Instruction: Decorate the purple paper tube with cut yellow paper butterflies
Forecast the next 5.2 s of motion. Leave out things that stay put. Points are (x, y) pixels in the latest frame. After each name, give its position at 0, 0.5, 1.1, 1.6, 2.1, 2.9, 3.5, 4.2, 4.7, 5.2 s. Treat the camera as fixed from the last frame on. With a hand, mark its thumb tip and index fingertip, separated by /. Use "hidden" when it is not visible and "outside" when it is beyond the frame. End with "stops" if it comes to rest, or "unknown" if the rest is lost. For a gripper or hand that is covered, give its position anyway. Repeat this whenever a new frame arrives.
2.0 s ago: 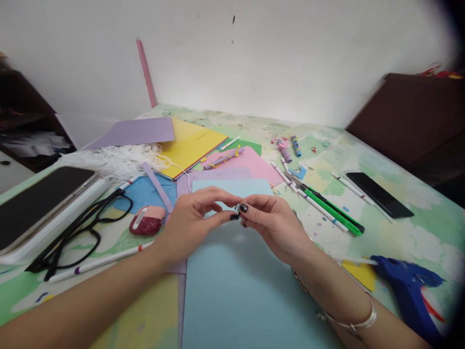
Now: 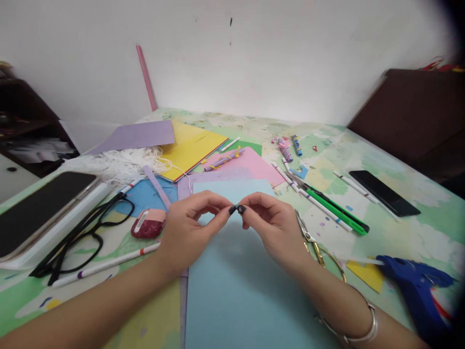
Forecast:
gold-handled scissors: (312, 242) (312, 242) (312, 242) (312, 242) (312, 242) (312, 242) (312, 242) (312, 242) (312, 242) (310, 263)
tiny light blue paper piece: (236, 207) (236, 207) (236, 208) (236, 206) (237, 208) (234, 209) hidden hidden (231, 204) (225, 199)
green utility knife: (336, 208) (336, 208) (336, 208) (336, 208) (336, 208) (336, 208) (313, 188) (442, 202) (445, 243) (445, 243)
left hand: (232, 210)/(232, 211) (235, 208)/(235, 215) (238, 208)/(238, 214) (236, 207)/(236, 213) (236, 212)/(236, 213) (231, 213)/(232, 215) (227, 209)/(225, 222) (237, 214)/(238, 214) (231, 205)/(230, 202) (222, 201)/(223, 197)
right hand: (240, 210)/(239, 212) (238, 211)/(237, 210) (240, 209)/(239, 209) (237, 210)/(238, 210) (239, 208)/(239, 212) (238, 212)/(235, 214) (311, 191)/(306, 191) (416, 192)/(425, 187) (374, 198)/(382, 201) (320, 263)/(309, 245)

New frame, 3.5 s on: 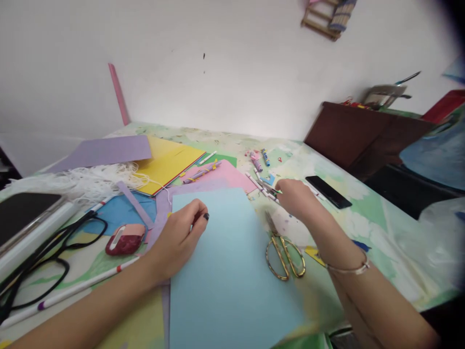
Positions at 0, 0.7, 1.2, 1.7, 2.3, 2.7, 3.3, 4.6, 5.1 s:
gold-handled scissors: (280, 246) (280, 246) (280, 246) (279, 245) (283, 238) (272, 189) (236, 231) stops
green utility knife: (277, 192) (358, 195) (358, 220) stops
left hand: (206, 214)/(204, 225) (215, 217)/(215, 217) (209, 209)/(208, 207) (201, 206)/(201, 203) (203, 205)/(203, 205) (210, 207)/(211, 212) (212, 212)/(214, 214) stops
right hand: (275, 195)/(272, 195) (344, 189)/(349, 186) (319, 196)/(324, 197) (286, 252)/(277, 240) (288, 246)/(280, 224) (258, 209)/(262, 196) (209, 245)/(231, 237) stops

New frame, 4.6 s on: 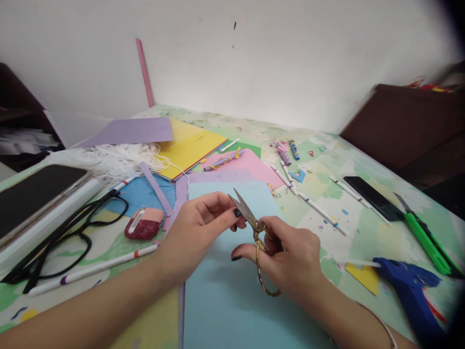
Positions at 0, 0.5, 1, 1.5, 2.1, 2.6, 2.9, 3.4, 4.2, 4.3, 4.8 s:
gold-handled scissors: (260, 234) (260, 234) (262, 234) (263, 234) (264, 233) (264, 233) (265, 232) (281, 223) (285, 228) (288, 227) (278, 233)
tiny light blue paper piece: (241, 211) (241, 212) (240, 212) (239, 211) (238, 211) (237, 211) (237, 209) (247, 218) (254, 231) (253, 230) (250, 232)
left hand: (243, 211)/(245, 215) (243, 211)/(244, 214) (241, 211)/(245, 214) (239, 212)/(245, 214) (235, 212)/(244, 213) (235, 211)/(242, 212) (236, 209)/(240, 211) (243, 218)/(249, 221) (242, 227)/(258, 232) (242, 225)/(255, 227) (246, 233)/(247, 240)
right hand: (233, 251)/(258, 236) (234, 251)/(260, 240) (235, 253)/(260, 239) (236, 252)/(264, 242) (238, 247)/(265, 243) (238, 247)/(263, 240) (239, 245)/(266, 243) (257, 219)/(252, 228) (257, 229)/(263, 236) (259, 226)/(259, 231) (255, 239)/(257, 240)

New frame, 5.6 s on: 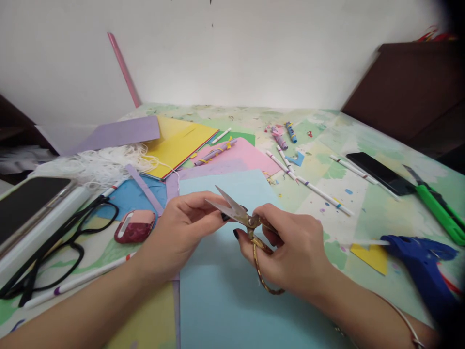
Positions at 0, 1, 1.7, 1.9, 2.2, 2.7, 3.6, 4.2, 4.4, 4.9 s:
gold-handled scissors: (254, 229) (254, 228) (254, 227) (255, 227) (255, 227) (263, 214) (255, 224) (266, 215) (264, 214) (257, 221)
tiny light blue paper piece: (231, 216) (228, 212) (227, 211) (227, 210) (226, 209) (229, 205) (239, 225) (243, 221) (243, 219) (238, 220)
left hand: (232, 213)/(238, 215) (227, 210)/(234, 211) (224, 207)/(233, 208) (223, 207)/(231, 206) (224, 205)/(232, 206) (225, 202)/(230, 209) (234, 225)/(235, 231) (239, 222)/(242, 225) (239, 221)/(242, 223) (234, 220)/(236, 222)
right hand: (245, 232)/(253, 226) (244, 226)/(256, 227) (246, 225)/(257, 226) (245, 225)/(257, 226) (245, 226)/(256, 226) (247, 217)/(256, 223) (247, 237)/(245, 231) (242, 222)/(248, 225) (241, 224)/(248, 225) (242, 229)/(247, 228)

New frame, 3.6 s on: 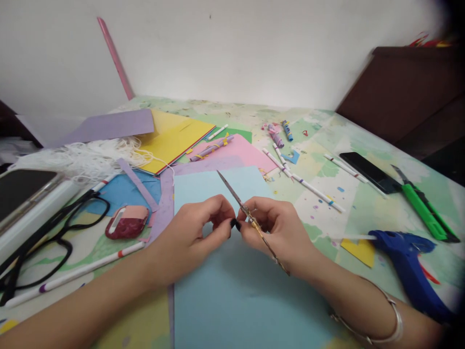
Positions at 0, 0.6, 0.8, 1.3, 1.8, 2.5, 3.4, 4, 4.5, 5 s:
gold-handled scissors: (251, 219) (262, 210) (260, 210) (254, 216) (247, 220) stops
tiny light blue paper piece: (235, 220) (240, 216) (239, 215) (235, 215) (227, 202) (228, 203) (229, 203) (228, 203) (227, 202) (225, 202)
left hand: (230, 220)/(232, 226) (235, 217)/(239, 220) (235, 216)/(238, 218) (230, 215)/(233, 217) (229, 201)/(236, 200) (230, 201)/(236, 199) (229, 203)/(233, 200) stops
right hand: (243, 232)/(241, 226) (239, 217)/(245, 220) (238, 219)/(245, 220) (239, 224)/(243, 223) (231, 230)/(248, 228) (233, 226)/(248, 228) (233, 223)/(247, 225) (234, 221)/(249, 226) stops

